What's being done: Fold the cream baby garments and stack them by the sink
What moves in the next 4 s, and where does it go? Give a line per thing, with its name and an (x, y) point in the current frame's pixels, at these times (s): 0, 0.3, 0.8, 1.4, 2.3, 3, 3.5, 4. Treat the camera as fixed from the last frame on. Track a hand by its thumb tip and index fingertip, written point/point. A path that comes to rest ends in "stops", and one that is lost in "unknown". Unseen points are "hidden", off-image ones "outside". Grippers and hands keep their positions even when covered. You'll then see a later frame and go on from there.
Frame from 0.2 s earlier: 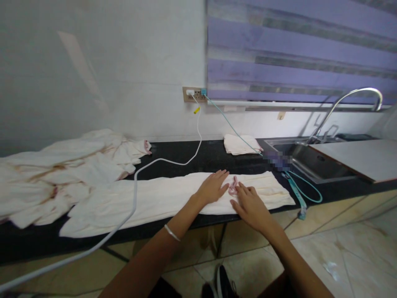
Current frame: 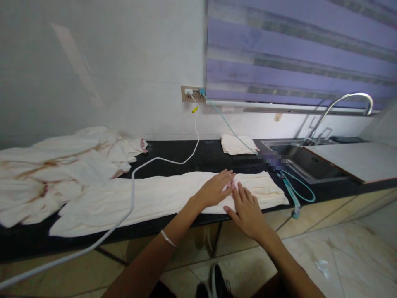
cream baby garment with pink cuffs: (174, 194) (176, 194) (173, 194) (174, 194) (208, 193) (189, 197) stops
left hand: (234, 187)/(236, 174) (251, 193)/(251, 188) (241, 206)/(240, 182) (234, 195)/(233, 176) (216, 201)/(218, 186) (213, 201)/(216, 185) (203, 176)/(206, 168) (209, 189)/(211, 177)
right hand: (228, 207)/(233, 187) (237, 208)/(237, 191) (273, 182)/(278, 186) (269, 180)/(270, 183) (282, 160)/(288, 160) (211, 179)/(213, 178) (198, 200)/(201, 196) (253, 183)/(256, 185)

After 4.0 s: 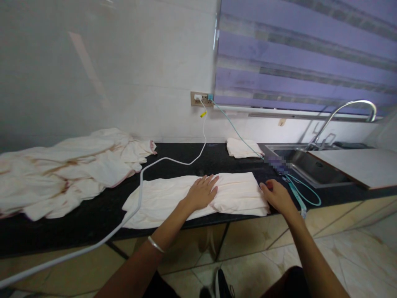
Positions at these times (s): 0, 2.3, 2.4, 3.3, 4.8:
cream baby garment with pink cuffs: (197, 199) (231, 195) (231, 194) (227, 188) (231, 195)
left hand: (216, 190)/(217, 178) (254, 172)/(249, 173) (254, 175)/(251, 173) (254, 205)/(260, 195) (213, 181)/(199, 181)
right hand: (258, 185)/(261, 187) (257, 180)/(248, 175) (257, 181)/(251, 172) (254, 177)/(255, 162) (246, 180)/(254, 172)

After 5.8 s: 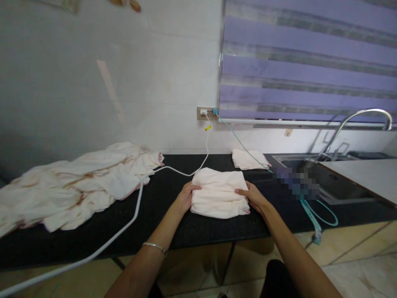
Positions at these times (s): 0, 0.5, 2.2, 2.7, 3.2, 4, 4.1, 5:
cream baby garment with pink cuffs: (219, 193) (223, 196) (244, 165) (252, 155) (249, 157) (252, 155) (251, 154) (248, 156)
left hand: (204, 189)/(207, 181) (208, 185)/(210, 178) (234, 155)/(236, 154) (242, 150)/(243, 148) (239, 153)/(238, 150) (237, 156)/(235, 149) (235, 154)/(234, 150) (211, 178)/(210, 180)
right hand: (237, 192)/(236, 183) (239, 194)/(240, 179) (254, 156)/(256, 154) (262, 148)/(268, 145) (260, 152)/(262, 152) (238, 159)/(235, 157) (237, 161)/(234, 158) (219, 179)/(218, 178)

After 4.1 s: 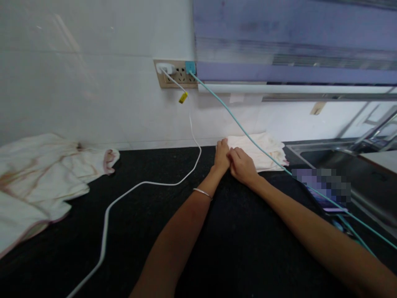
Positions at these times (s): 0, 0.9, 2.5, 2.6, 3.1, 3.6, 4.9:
cream baby garment with pink trim: (71, 171) (71, 171) (71, 171) (71, 171) (71, 171) (66, 180) (72, 186)
left hand: (230, 149)/(230, 141) (184, 201)/(185, 202) (188, 217)/(191, 209) (187, 220)/(188, 217) (152, 192)/(151, 181) (100, 192)/(93, 187) (140, 188)/(135, 184)
right hand: (233, 161)/(228, 156) (201, 198)/(199, 197) (193, 205)/(193, 209) (193, 206)/(192, 211) (194, 208)/(188, 209) (194, 207)/(189, 209) (191, 208)/(187, 207)

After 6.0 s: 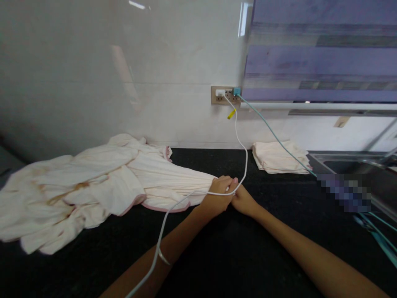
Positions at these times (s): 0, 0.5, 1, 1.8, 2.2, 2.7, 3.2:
cream baby garment with pink trim: (171, 182) (195, 179) (212, 175) (212, 185) (218, 192) (230, 215) (245, 232)
left hand: (237, 180)/(233, 192) (215, 179)/(209, 174) (204, 173)/(198, 171) (229, 181)/(228, 187) (231, 188)/(233, 187) (235, 201)/(227, 202) (248, 238)/(244, 234)
right hand: (223, 192)/(220, 192) (251, 169)/(250, 169) (283, 161)/(288, 158) (234, 196)/(236, 197) (248, 221)/(237, 212) (259, 215)/(242, 206) (237, 185)/(235, 182)

